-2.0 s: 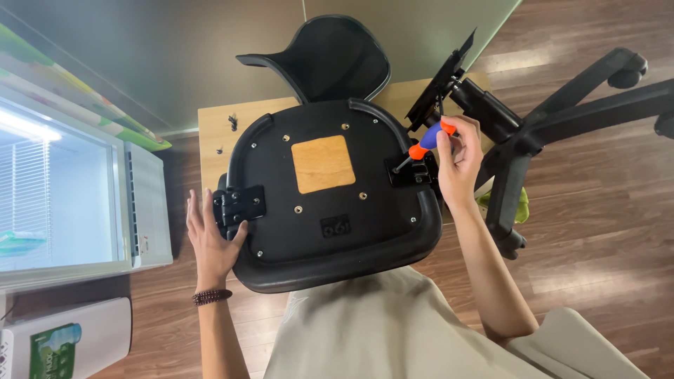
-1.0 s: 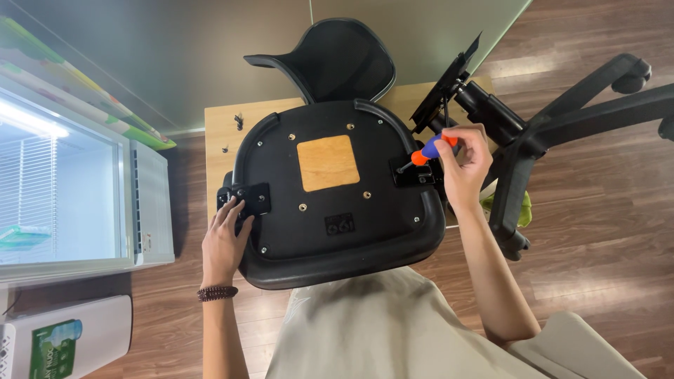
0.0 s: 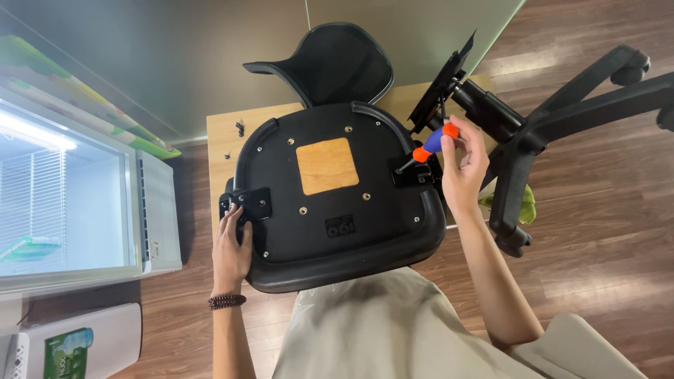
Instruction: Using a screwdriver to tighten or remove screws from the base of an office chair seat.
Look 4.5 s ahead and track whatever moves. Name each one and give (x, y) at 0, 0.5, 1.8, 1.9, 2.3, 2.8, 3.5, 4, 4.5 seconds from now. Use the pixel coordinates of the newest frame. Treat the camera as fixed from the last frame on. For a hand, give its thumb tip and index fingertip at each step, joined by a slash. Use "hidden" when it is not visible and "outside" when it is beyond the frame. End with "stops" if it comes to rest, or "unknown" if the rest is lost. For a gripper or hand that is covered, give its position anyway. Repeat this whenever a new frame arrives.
right hand: (443, 137)/(452, 118) (436, 139)/(444, 121) (439, 135)/(455, 113) (441, 137)/(452, 115) (440, 136)/(449, 116) (431, 146)/(442, 127) (432, 152)/(449, 136) (445, 141)/(458, 127) (446, 140)/(451, 123)

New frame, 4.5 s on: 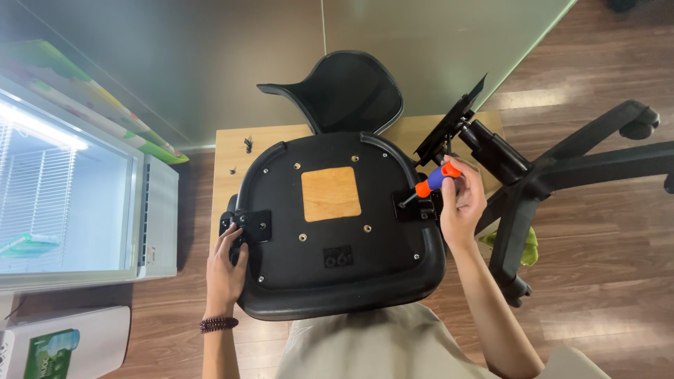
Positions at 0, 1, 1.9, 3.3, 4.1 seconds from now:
small black screw: (401, 205) (399, 206) (392, 205) stops
right hand: (446, 177)/(452, 161) (436, 179)/(452, 168) (431, 178)/(442, 167) (431, 179)/(442, 162) (436, 176)/(450, 159)

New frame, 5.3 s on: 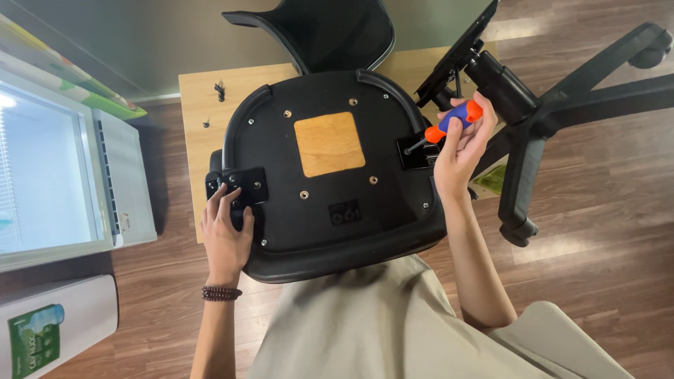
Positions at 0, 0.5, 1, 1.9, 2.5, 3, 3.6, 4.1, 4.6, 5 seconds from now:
right hand: (454, 119)/(475, 94) (460, 122)/(489, 96) (455, 116)/(474, 94) (445, 118)/(458, 108) (477, 119)/(481, 99) (455, 119)/(473, 98) (444, 127)/(464, 113) (447, 124)/(467, 114) (468, 121)/(488, 90) (445, 121)/(472, 97)

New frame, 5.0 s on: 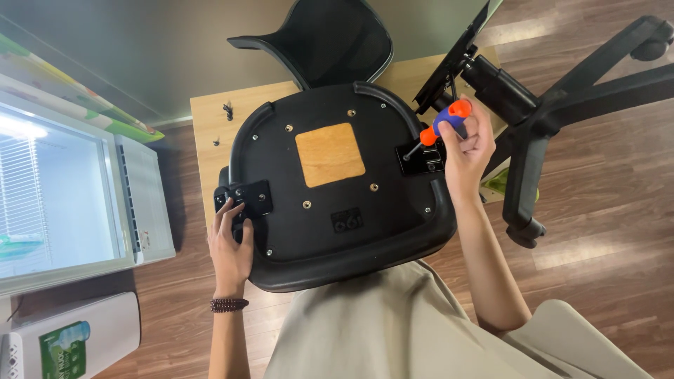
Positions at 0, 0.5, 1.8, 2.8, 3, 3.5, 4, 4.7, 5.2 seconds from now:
orange and blue screwdriver: (437, 127) (431, 118) (319, 142) (300, 148) (304, 143) (312, 134) (310, 137) (310, 139) (320, 138)
small black screw: (405, 158) (403, 157) (290, 191) (204, 156) hidden hidden hidden (220, 140) (220, 140)
left hand: (247, 221)/(241, 205) (247, 221)/(241, 205) (281, 224)/(256, 184) (208, 157)/(201, 153) (218, 147)/(213, 147) (222, 139)/(222, 139) (221, 138)/(220, 133) (268, 196)/(248, 175) (273, 206)/(208, 186)
right hand: (441, 125)/(466, 99) (434, 118)/(457, 84) (323, 136)/(335, 104) (307, 144)/(319, 113) (312, 139)/(323, 109) (322, 129)/(335, 105) (319, 133)/(331, 109) (313, 139)/(326, 109) (316, 143)/(330, 112)

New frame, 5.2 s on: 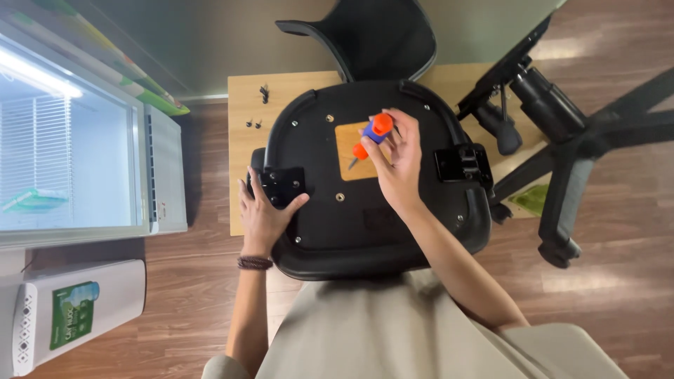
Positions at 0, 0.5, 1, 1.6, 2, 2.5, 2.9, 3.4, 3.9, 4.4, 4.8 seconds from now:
orange and blue screwdriver: (371, 138) (387, 139) (359, 145) (250, 146) (249, 148) (251, 149) (244, 161) (246, 153) (241, 159) (241, 160) (250, 156)
left hand: (305, 198)/(244, 169) (303, 202)/(250, 169) (303, 203)/(245, 169) (302, 200)/(239, 173) (303, 200)/(246, 173) (304, 200)/(247, 173) (304, 200)/(248, 172) (305, 202)/(249, 174) (303, 203)/(254, 175) (303, 205)/(265, 175) (308, 209)/(257, 180)
right hand: (365, 143)/(386, 114) (383, 141)/(402, 105) (360, 144)/(373, 109) (244, 149)/(238, 117) (242, 151)/(235, 121) (242, 152)/(234, 122) (224, 164)/(226, 144) (229, 153)/(230, 134) (223, 161)/(225, 148) (209, 151)/(222, 155) (224, 150)/(234, 159)

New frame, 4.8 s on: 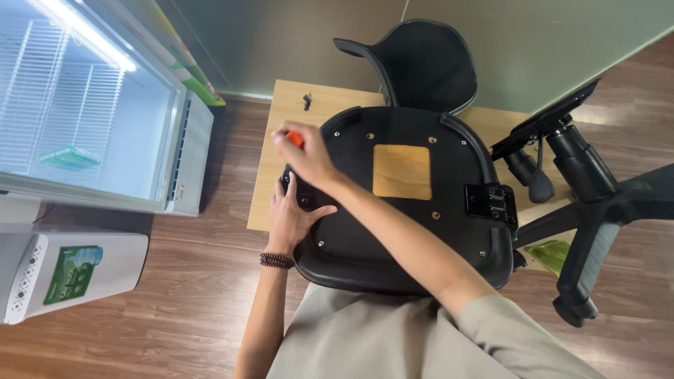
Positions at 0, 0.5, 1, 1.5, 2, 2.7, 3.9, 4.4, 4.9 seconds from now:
left hand: (335, 210)/(292, 173) (332, 206)/(283, 167) (332, 206)/(283, 168) (330, 201)/(283, 168) (328, 198)/(283, 169) stops
right hand: (275, 136)/(280, 147) (281, 137)/(289, 138) (273, 138)/(258, 117) (274, 134)/(264, 126) (275, 140)/(268, 132) (277, 153)/(283, 139) (290, 160)/(298, 142) (292, 154)/(295, 139) (294, 152)/(298, 138)

